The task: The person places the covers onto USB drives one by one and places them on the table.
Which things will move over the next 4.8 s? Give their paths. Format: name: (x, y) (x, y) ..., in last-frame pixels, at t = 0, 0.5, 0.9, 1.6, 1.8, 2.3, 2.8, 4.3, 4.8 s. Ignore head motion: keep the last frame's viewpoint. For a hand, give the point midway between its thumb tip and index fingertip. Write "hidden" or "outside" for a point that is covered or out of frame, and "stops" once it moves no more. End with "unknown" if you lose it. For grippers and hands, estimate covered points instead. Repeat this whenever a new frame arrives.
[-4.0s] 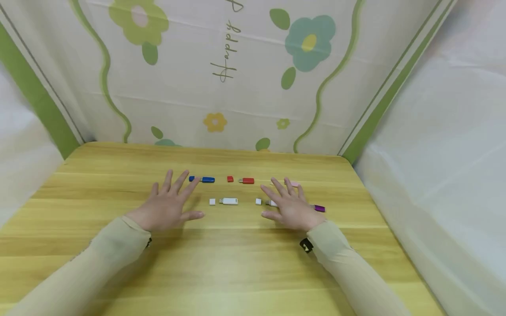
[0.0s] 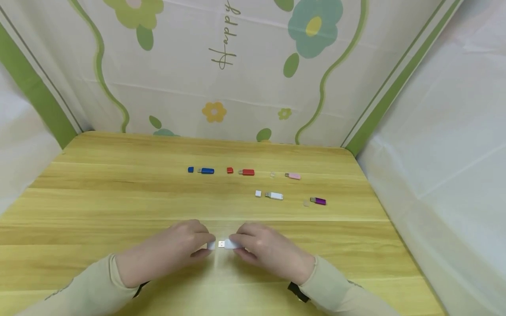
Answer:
white USB drive: (230, 244) (228, 245) (226, 245) (225, 241) (224, 240) (219, 237) (208, 221) (197, 196) (196, 196)
white USB cap: (211, 245) (211, 246) (211, 246) (214, 241) (214, 239) (210, 237) (202, 221) (193, 196) (193, 197)
left hand: (209, 253) (208, 253) (209, 253) (212, 248) (211, 248) (208, 245) (201, 228) (191, 200) (190, 200)
right hand: (231, 249) (229, 250) (228, 250) (225, 247) (224, 246) (219, 242) (209, 228) (195, 199) (196, 198)

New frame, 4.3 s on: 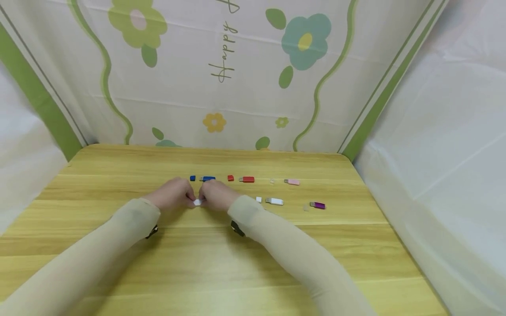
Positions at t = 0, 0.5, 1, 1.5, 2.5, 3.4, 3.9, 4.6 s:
white USB drive: (276, 201) (276, 201) (276, 201) (276, 201) hidden (277, 202) (277, 203) (280, 214)
white USB cap: (259, 199) (259, 199) (259, 199) (259, 199) (259, 199) (261, 200) (260, 203) (235, 213)
left hand: (193, 207) (193, 206) (192, 206) (192, 206) (210, 199) (262, 204) (260, 206) (231, 221)
right hand: (197, 205) (199, 204) (197, 204) (197, 204) (231, 192) (275, 206) (275, 208) (276, 218)

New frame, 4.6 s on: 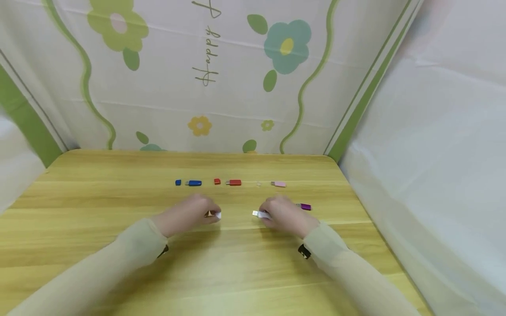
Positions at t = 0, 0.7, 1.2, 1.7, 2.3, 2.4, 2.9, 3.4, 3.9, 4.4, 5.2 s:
white USB drive: (263, 215) (246, 230) (233, 236) (224, 238) (221, 236) (221, 236) (221, 235) (222, 235) (223, 233) (225, 218) (225, 202)
white USB cap: (218, 215) (207, 233) (206, 238) (206, 238) (207, 237) (208, 237) (209, 236) (213, 235) (215, 235) (218, 219) (219, 202)
left hand: (215, 223) (205, 240) (204, 245) (205, 245) (208, 244) (208, 244) (207, 242) (210, 241) (213, 241) (216, 228) (218, 209)
right hand: (260, 219) (245, 235) (233, 242) (222, 243) (219, 242) (219, 241) (220, 240) (221, 240) (222, 238) (224, 224) (224, 207)

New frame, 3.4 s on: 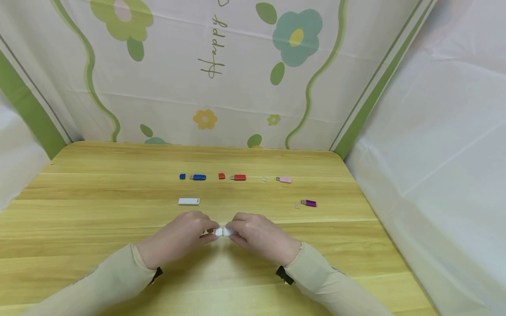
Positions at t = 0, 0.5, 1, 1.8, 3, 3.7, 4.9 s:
white USB drive: (228, 232) (229, 230) (231, 215) (231, 199) (223, 201) stops
white USB cap: (218, 232) (220, 231) (224, 216) (224, 199) (219, 201) stops
left hand: (216, 238) (219, 237) (222, 224) (223, 205) stops
right hand: (226, 237) (228, 234) (230, 220) (229, 204) (221, 204) (222, 202) (241, 197)

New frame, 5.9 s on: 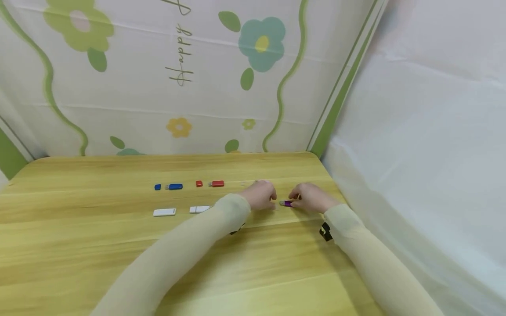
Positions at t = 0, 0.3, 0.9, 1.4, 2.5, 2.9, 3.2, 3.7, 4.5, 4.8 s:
purple USB drive: (287, 204) (288, 203) (287, 204) (292, 206) (260, 218) (244, 225) (230, 230) (212, 235) (200, 236) (200, 236)
clear USB cap: (276, 208) (277, 207) (277, 208) hidden (187, 221) (183, 228) (182, 233) (183, 236) (187, 237) (189, 236)
left hand: (275, 205) (278, 208) (278, 210) (269, 208) (181, 230) (178, 237) (176, 242) (178, 244) (182, 246) (183, 246)
right hand: (291, 204) (288, 206) (287, 208) (293, 212) (260, 223) (244, 230) (230, 235) (211, 239) (198, 241) (199, 241)

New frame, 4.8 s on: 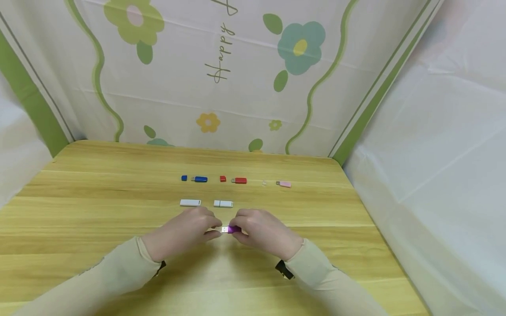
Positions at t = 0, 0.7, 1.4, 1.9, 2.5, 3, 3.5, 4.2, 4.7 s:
purple USB drive: (232, 229) (235, 228) (241, 224) (249, 219) (256, 213) (264, 203) (265, 200) (263, 202) (260, 203)
clear USB cap: (221, 229) (227, 227) (234, 224) (243, 219) (251, 213) (259, 203) hidden hidden hidden
left hand: (216, 237) (224, 235) (232, 232) (240, 227) (248, 220) (257, 208) (274, 194) (254, 207) (254, 205)
right hand: (230, 234) (233, 231) (239, 229) (246, 224) (253, 217) (261, 208) stops

